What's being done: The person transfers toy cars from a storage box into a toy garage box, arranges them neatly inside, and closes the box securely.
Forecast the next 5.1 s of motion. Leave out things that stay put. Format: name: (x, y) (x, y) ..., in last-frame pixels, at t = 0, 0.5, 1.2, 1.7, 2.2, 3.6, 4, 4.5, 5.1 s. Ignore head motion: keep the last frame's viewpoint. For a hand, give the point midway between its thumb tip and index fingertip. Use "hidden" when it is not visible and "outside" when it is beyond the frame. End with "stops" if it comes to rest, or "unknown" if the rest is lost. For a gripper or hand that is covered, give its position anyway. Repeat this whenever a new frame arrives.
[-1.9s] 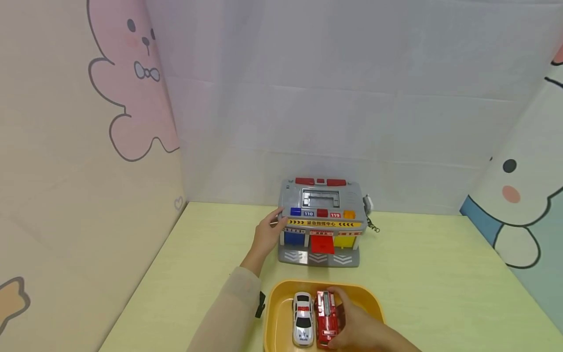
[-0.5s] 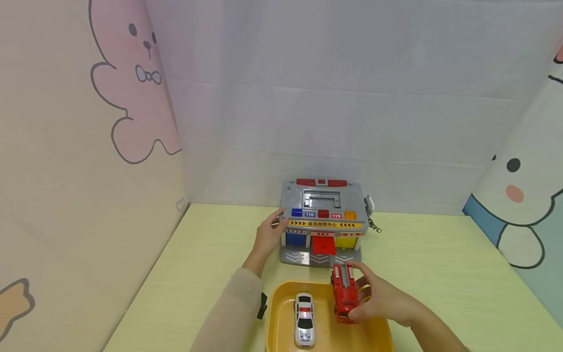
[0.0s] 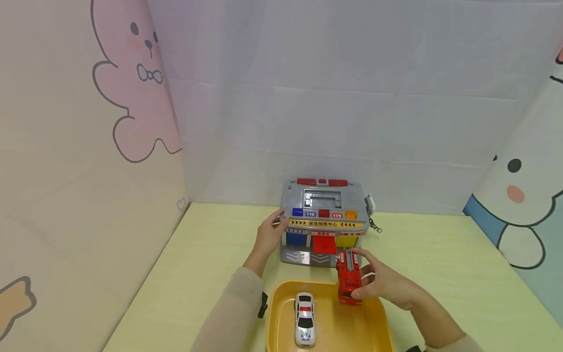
red toy fire truck: (349, 277) (349, 267) (348, 260) (345, 261) (337, 265) (324, 265) (324, 262) (321, 260) hidden
right hand: (350, 270) (350, 260) (349, 253) (344, 252) (336, 255) (325, 254) stops

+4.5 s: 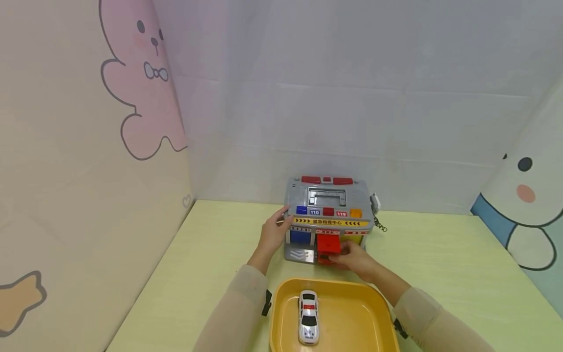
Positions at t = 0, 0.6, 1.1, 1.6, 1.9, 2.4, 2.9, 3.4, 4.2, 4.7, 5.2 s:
right hand: (330, 255) (330, 253) (334, 251) (339, 238) (337, 234) stops

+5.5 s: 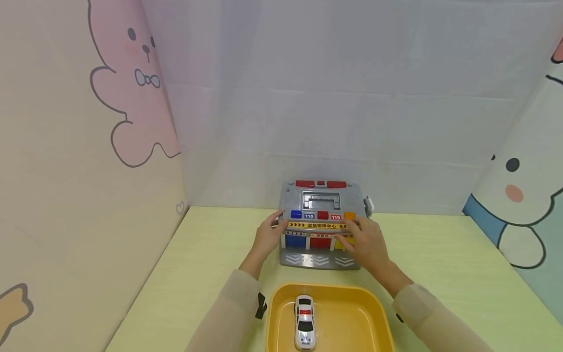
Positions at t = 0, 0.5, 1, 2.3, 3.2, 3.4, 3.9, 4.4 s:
left hand: (285, 214) (287, 212) (287, 211) (288, 212) (286, 213) (286, 215) (284, 226) (291, 242)
right hand: (336, 229) (352, 221) (355, 220) stops

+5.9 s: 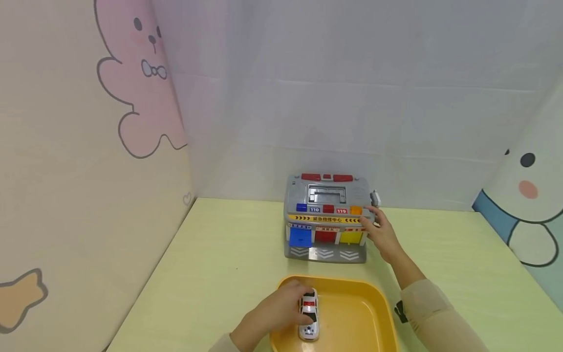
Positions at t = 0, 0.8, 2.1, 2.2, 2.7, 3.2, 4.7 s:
white toy police car: (309, 314) (310, 315) (314, 317) (314, 317) (316, 320) (313, 313) (300, 272)
left hand: (312, 309) (310, 311) (313, 310) (314, 310) (318, 311) (315, 304) (298, 263)

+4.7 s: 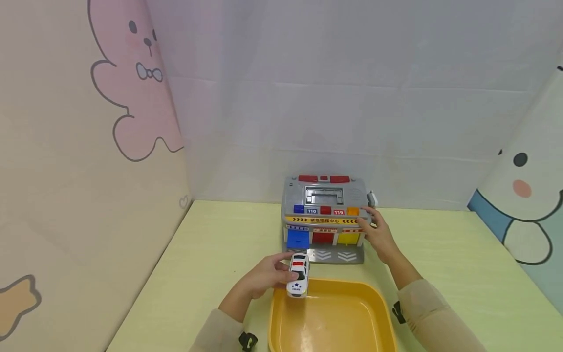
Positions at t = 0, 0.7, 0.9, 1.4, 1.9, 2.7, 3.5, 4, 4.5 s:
white toy police car: (298, 274) (294, 265) (293, 263) (297, 260) (298, 260) (298, 253) hidden hidden hidden
left hand: (296, 265) (292, 255) (291, 252) (294, 249) (291, 247) (291, 248) (288, 243) (286, 238) (284, 234)

